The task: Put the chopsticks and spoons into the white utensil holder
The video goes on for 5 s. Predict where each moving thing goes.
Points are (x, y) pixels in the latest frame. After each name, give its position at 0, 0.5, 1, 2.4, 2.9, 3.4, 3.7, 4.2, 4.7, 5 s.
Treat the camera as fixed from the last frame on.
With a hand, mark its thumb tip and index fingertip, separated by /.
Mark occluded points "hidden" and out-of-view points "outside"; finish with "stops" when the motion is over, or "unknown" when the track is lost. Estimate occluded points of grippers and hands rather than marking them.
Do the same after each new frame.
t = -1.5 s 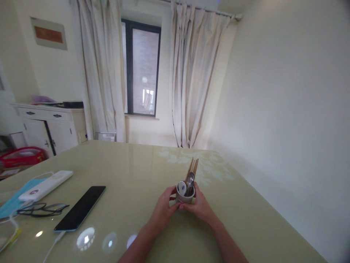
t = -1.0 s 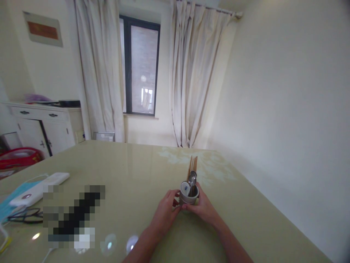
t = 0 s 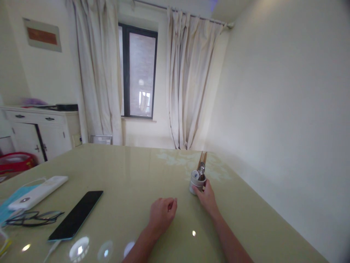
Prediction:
white utensil holder: (197, 185) (206, 182) (206, 182) (206, 182) (206, 182) (187, 192) (178, 200) (168, 210) stops
bundle of wooden chopsticks: (202, 161) (211, 160) (211, 160) (211, 160) (210, 160) (188, 164) (180, 167) (169, 173) (169, 179) (168, 170)
metal spoons: (202, 172) (211, 168) (211, 168) (211, 168) (210, 168) (190, 175) (180, 181) (168, 189) (159, 189) (156, 192)
white ceramic spoon: (195, 176) (205, 173) (205, 173) (205, 173) (205, 173) (185, 182) (175, 190) (163, 201) stops
left hand: (175, 200)/(171, 213) (174, 200)/(169, 212) (185, 225)/(192, 215) (176, 202)/(174, 204) (177, 200)/(167, 213) (175, 191)/(167, 202) (165, 181)/(167, 182) (171, 169)/(173, 171) (169, 157)/(170, 164) (164, 144)/(164, 151)
right hand: (193, 185)/(200, 179) (204, 179)/(217, 176) (166, 227)/(161, 208) (201, 180)/(209, 177) (201, 180)/(208, 177) (184, 193)/(189, 181) (172, 207)/(177, 187) (161, 227)/(165, 199) stops

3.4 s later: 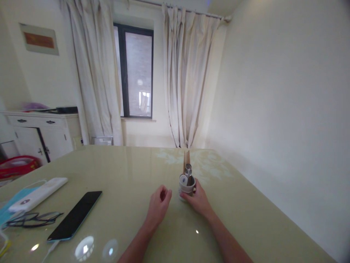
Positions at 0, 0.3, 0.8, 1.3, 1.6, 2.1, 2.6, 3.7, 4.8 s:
white utensil holder: (186, 190) (177, 198) (167, 208) (166, 208) (166, 209) (166, 208) (166, 208) (166, 205) (166, 204)
bundle of wooden chopsticks: (186, 162) (178, 165) (166, 171) (166, 177) (165, 168) (133, 186) (134, 209) (141, 197) (141, 197)
metal spoons: (189, 172) (179, 179) (166, 187) (158, 188) (154, 190) (168, 186) (169, 186) (156, 175) (129, 193)
white ceramic spoon: (184, 180) (174, 188) (162, 200) (161, 198) (161, 197) (163, 195) (164, 197) (164, 194) (165, 194)
left hand: (173, 189)/(166, 200) (163, 179)/(166, 180) (169, 167)/(171, 169) (166, 156)/(168, 162) (160, 142)/(162, 149) (144, 151)/(141, 159) (147, 174)/(147, 172) (154, 156)/(155, 161) (137, 179)/(137, 180)
right hand: (183, 191)/(188, 179) (171, 205)/(176, 185) (159, 225)/(164, 197) (159, 225)/(163, 193) (159, 225)/(163, 195) (160, 223)/(164, 196) (160, 226)/(164, 196) (161, 222)/(164, 193) (162, 221)/(164, 193)

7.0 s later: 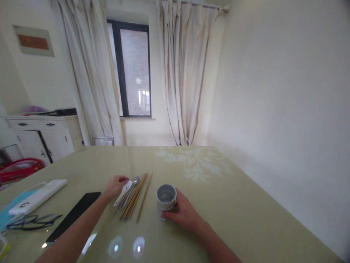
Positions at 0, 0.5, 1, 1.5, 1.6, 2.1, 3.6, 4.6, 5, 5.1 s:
white utensil holder: (167, 203) (167, 202) (170, 196) (166, 190) (165, 189) (153, 181) (144, 177) stops
left hand: (129, 181)/(130, 182) (142, 171)/(144, 170) (175, 199)/(166, 177) (169, 193)/(161, 176) (169, 192)/(161, 175) (157, 183)/(148, 170) (185, 217)/(183, 205) (184, 215)/(179, 211) (185, 214)/(179, 210) (182, 211)/(179, 207)
right hand: (161, 218)/(164, 193) (161, 218)/(165, 192) (166, 208)/(168, 188) (167, 208)/(171, 185) (167, 209)/(171, 184) (167, 209)/(172, 185) (165, 220)/(160, 220) (165, 219)/(162, 222) stops

